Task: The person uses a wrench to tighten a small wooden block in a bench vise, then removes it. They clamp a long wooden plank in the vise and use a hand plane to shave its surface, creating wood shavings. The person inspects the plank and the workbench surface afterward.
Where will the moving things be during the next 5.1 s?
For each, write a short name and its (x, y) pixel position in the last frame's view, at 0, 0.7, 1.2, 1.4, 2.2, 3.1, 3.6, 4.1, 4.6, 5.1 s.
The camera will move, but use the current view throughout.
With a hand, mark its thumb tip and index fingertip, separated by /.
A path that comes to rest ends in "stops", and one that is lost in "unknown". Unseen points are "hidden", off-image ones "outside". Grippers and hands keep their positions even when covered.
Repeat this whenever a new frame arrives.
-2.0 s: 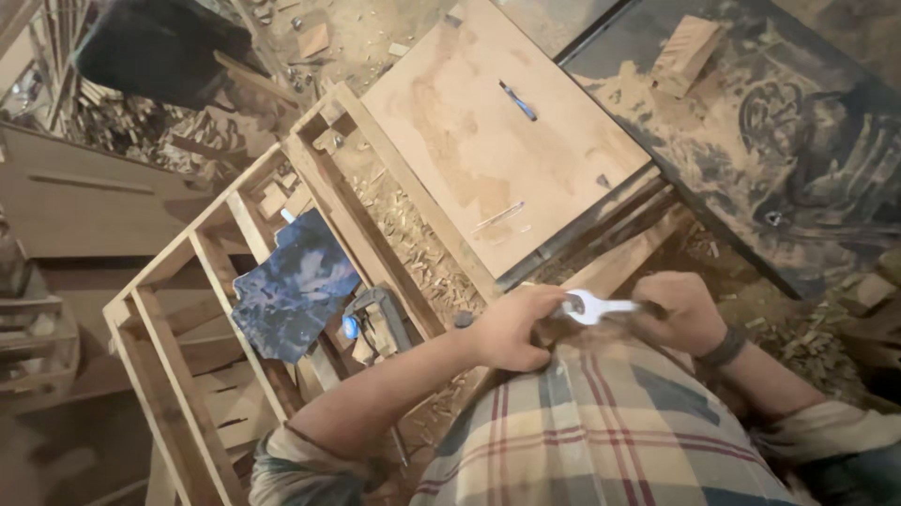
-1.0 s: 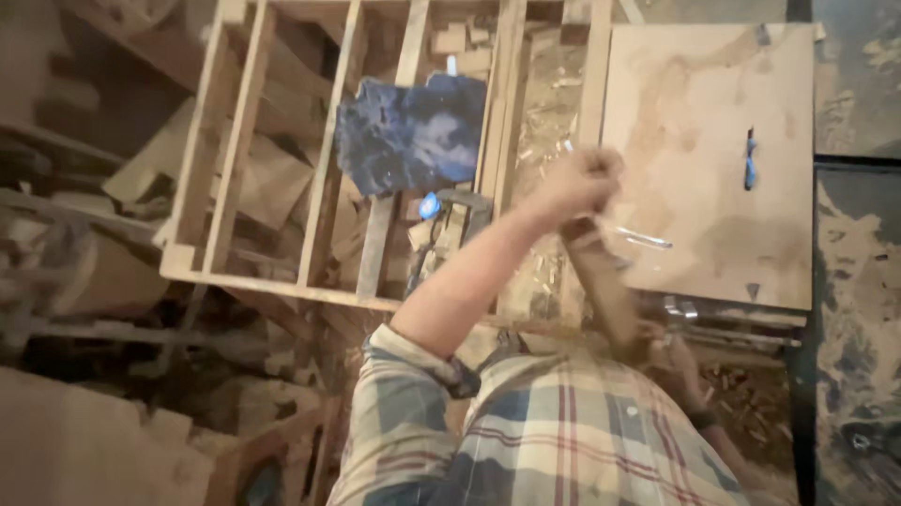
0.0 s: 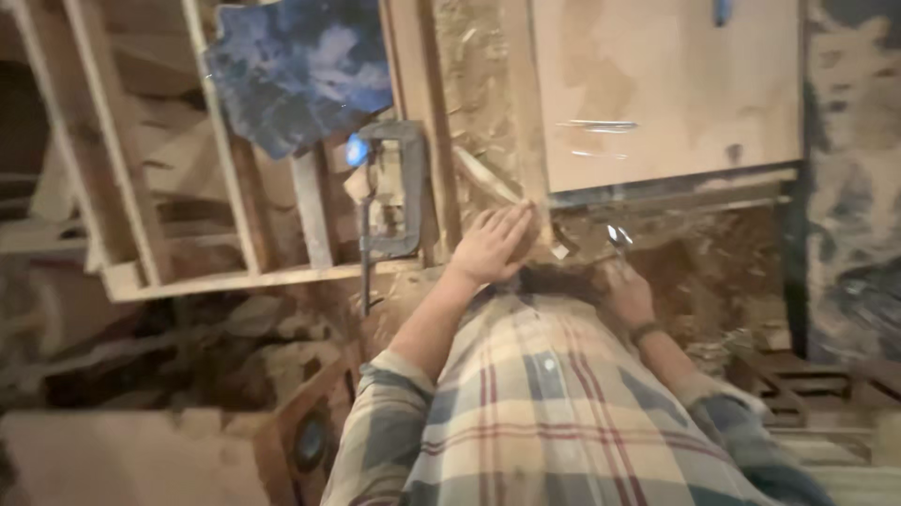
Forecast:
silver open-ended wrench: (619, 246) (581, 307) (462, 339) (463, 334) (523, 340) (443, 355) (307, 411) (290, 279) (335, 243) (381, 211)
long shaped wooden plank: (518, 205) (465, 206) (465, 206) (465, 206) (495, 205) (505, 284) (480, 312) (479, 265) (495, 219) (474, 202)
small dark metal clamp with bolt: hidden hidden (404, 155) (404, 155) hidden (395, 329) (323, 395) (277, 243) (332, 235) (316, 274)
left hand: (527, 260)/(527, 207) (518, 324)/(527, 301) (442, 319)/(451, 311) (460, 320)/(462, 317) (527, 341)/(532, 338) (436, 346)/(443, 341) (311, 392)/(320, 386) (302, 282)/(303, 288) (346, 250)/(341, 250) (389, 233)/(385, 223)
right hand: (603, 271)/(595, 266) (584, 334)/(587, 323) (485, 351)/(487, 343) (470, 325)/(480, 320) (479, 237)/(490, 205) (515, 304)/(509, 273) (544, 332)/(518, 288) (574, 280)/(566, 235) (549, 242)/(542, 189) (476, 228)/(468, 177)

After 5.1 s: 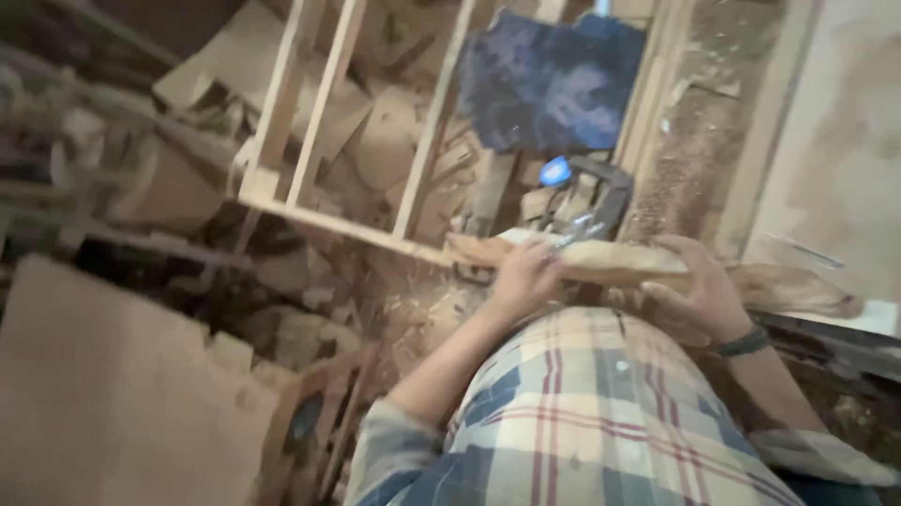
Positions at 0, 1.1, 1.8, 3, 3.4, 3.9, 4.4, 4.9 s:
silver open-ended wrench: (566, 240) (496, 225) (504, 214) (524, 184) (470, 120) (529, 144) (508, 171) (582, 202)
long shaped wooden plank: (662, 271) (636, 272) (619, 273) (618, 255) (622, 274) (618, 262) (618, 273) (639, 274)
small dark metal clamp with bolt: (476, 267) (472, 240) (490, 234) (485, 211) (501, 218) (526, 207) (514, 212) (518, 206)
left hand: (564, 263)/(561, 252) (477, 225)/(479, 216) (496, 226)/(492, 219) (502, 223)/(495, 208) (521, 223)/(517, 207) (536, 215)/(532, 199) (524, 220)/(522, 211) (520, 209)/(515, 203)
right hand: (644, 294)/(652, 248) (514, 249)/(522, 240) (527, 216)/(529, 218) (534, 174)/(532, 168) (468, 90)/(466, 93) (523, 178)/(529, 177) (507, 195)/(515, 199) (604, 217)/(594, 209)

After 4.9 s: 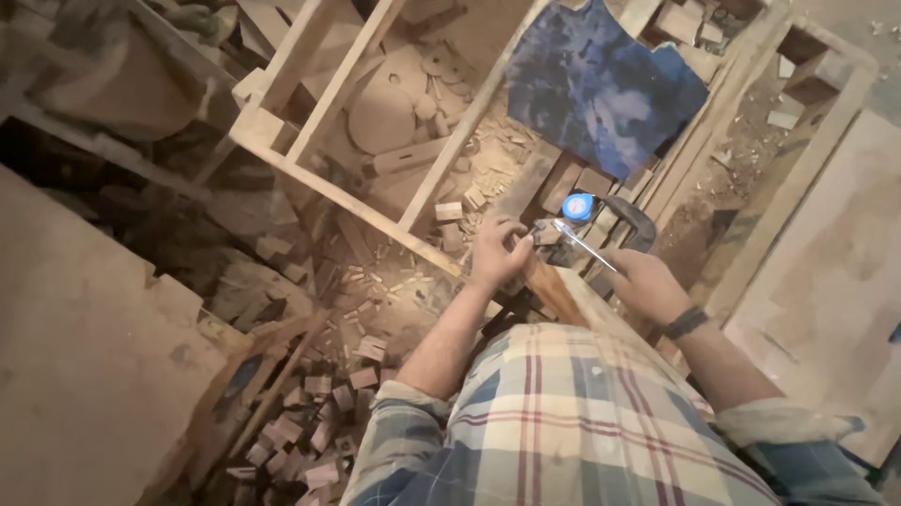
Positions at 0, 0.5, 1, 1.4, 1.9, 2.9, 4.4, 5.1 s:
silver open-ended wrench: (590, 250) (560, 238) (540, 213) (526, 221) (528, 219) hidden (549, 241) (533, 205)
long shaped wooden plank: (626, 337) (628, 339) (634, 342) (630, 334) (633, 341) (634, 338) (624, 322) (643, 324)
left hand: (528, 240)/(523, 231) (518, 232)/(518, 224) (509, 215)/(490, 197) (508, 217)/(502, 211) (508, 218)/(500, 213) (508, 219)/(501, 208) (500, 226)/(491, 206) (507, 216)/(503, 204)
right hand: (608, 272)/(600, 260) (593, 259)/(584, 252) (561, 215)/(562, 210) (530, 206)/(536, 202) (541, 208)/(545, 200) (523, 224)/(524, 218) (575, 263)/(577, 257) (548, 198)/(553, 191)

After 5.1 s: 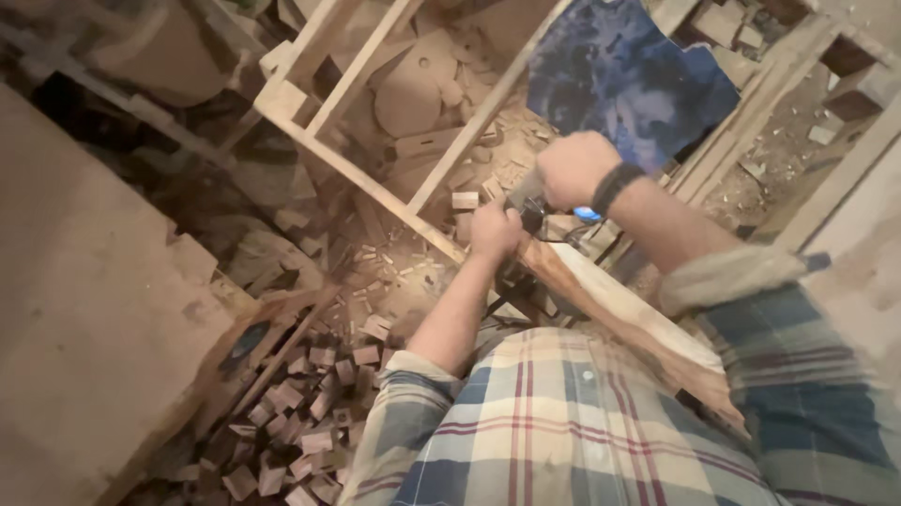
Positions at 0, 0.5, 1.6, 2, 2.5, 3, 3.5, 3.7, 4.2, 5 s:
silver open-ended wrench: (539, 194) (524, 189) (567, 231) (619, 210) (530, 183) (520, 182) (517, 185) (538, 197) (581, 224) (570, 232)
long shaped wooden plank: (641, 326) (638, 324) (618, 315) (630, 315) (633, 323) (636, 318) (629, 314) (629, 316) (618, 312) (601, 301)
right hand: (555, 188)/(561, 181) (512, 174)/(513, 163) (591, 249)/(594, 249) (613, 213)/(615, 207) (512, 135)/(517, 127) (480, 140)/(473, 132) (466, 158)/(467, 149) (469, 162)/(468, 157) (609, 245)/(609, 233) (507, 194)/(520, 193)

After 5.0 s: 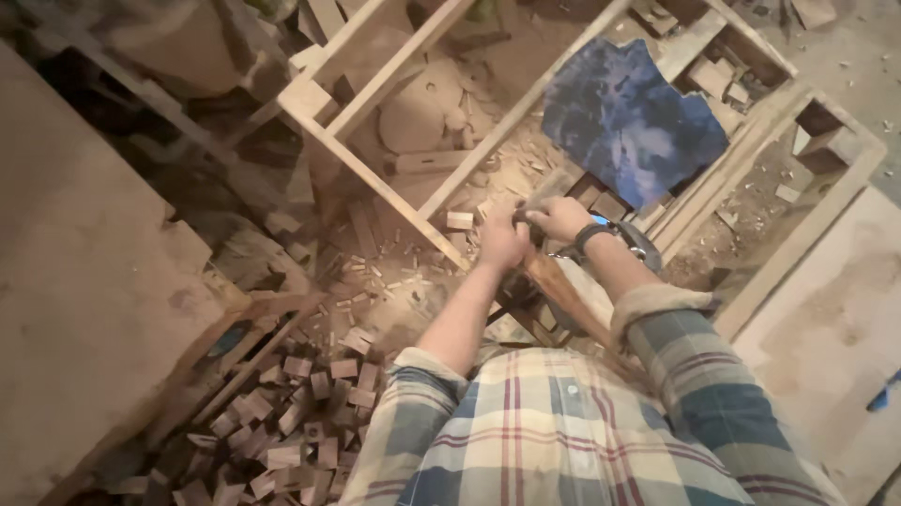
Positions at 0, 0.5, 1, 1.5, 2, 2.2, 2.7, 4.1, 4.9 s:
silver open-ended wrench: (565, 254) (565, 254) (565, 254) (565, 254) (565, 254) (565, 254) (565, 254) (612, 241) (570, 202)
long shaped wooden plank: (598, 320) (606, 331) (613, 329) (604, 325) (602, 328) (606, 330) (616, 329) (641, 359) (640, 358)
small dark metal clamp with bolt: (528, 225) (530, 223) (532, 224) (529, 227) (530, 225) (532, 225) (536, 223) (542, 227) (548, 227)
left hand: (523, 218)/(526, 194) (525, 217)/(526, 212) (522, 218)/(527, 213) (520, 219)/(522, 214) (520, 219)/(522, 216) (521, 219)/(523, 215) (526, 218)/(526, 214) (533, 217)/(540, 213) (540, 216)/(546, 212)
right hand: (516, 210)/(527, 211) (515, 212)/(513, 213) (513, 209)/(521, 220) (516, 221)/(521, 219) (528, 212)/(545, 229) (531, 224)/(522, 217) (525, 205)/(545, 228) (631, 259)/(629, 257) (581, 205)/(580, 201)

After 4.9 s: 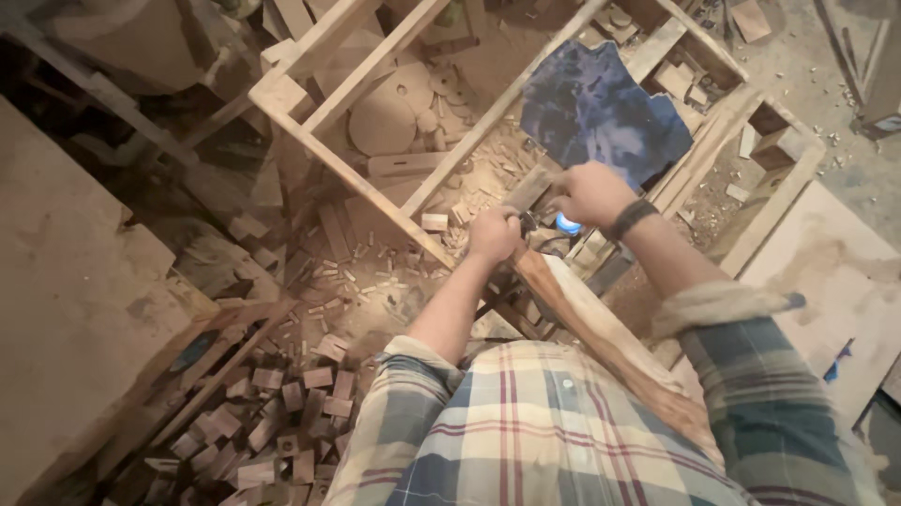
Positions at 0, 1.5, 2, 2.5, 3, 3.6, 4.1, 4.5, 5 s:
silver open-ended wrench: (546, 200) (521, 197) (532, 199) (525, 199) (560, 235) (558, 241) (560, 244) stops
long shaped wooden plank: (617, 349) (609, 333) (611, 342) (610, 335) (604, 332) (595, 333) (595, 327) (595, 333) (605, 364)
small dark metal clamp with bolt: (525, 224) (521, 222) (524, 221) (523, 220) (521, 223) (520, 223) (523, 223) (519, 227) (494, 230)
left hand: (518, 213)/(523, 209) (517, 216)/(520, 219) (515, 216)/(521, 214) (516, 213)/(521, 212) (514, 216)/(519, 213) (513, 216)/(519, 211) (514, 213)/(520, 205) (513, 217)/(521, 212) (499, 220)/(503, 211)
right hand: (558, 202)/(556, 198) (507, 174)/(506, 167) (522, 171)/(522, 166) (512, 174)/(512, 169) (582, 260)/(579, 250) (562, 234)/(572, 228) (529, 215)/(520, 198) (580, 241)/(585, 229) (585, 376)/(613, 345)

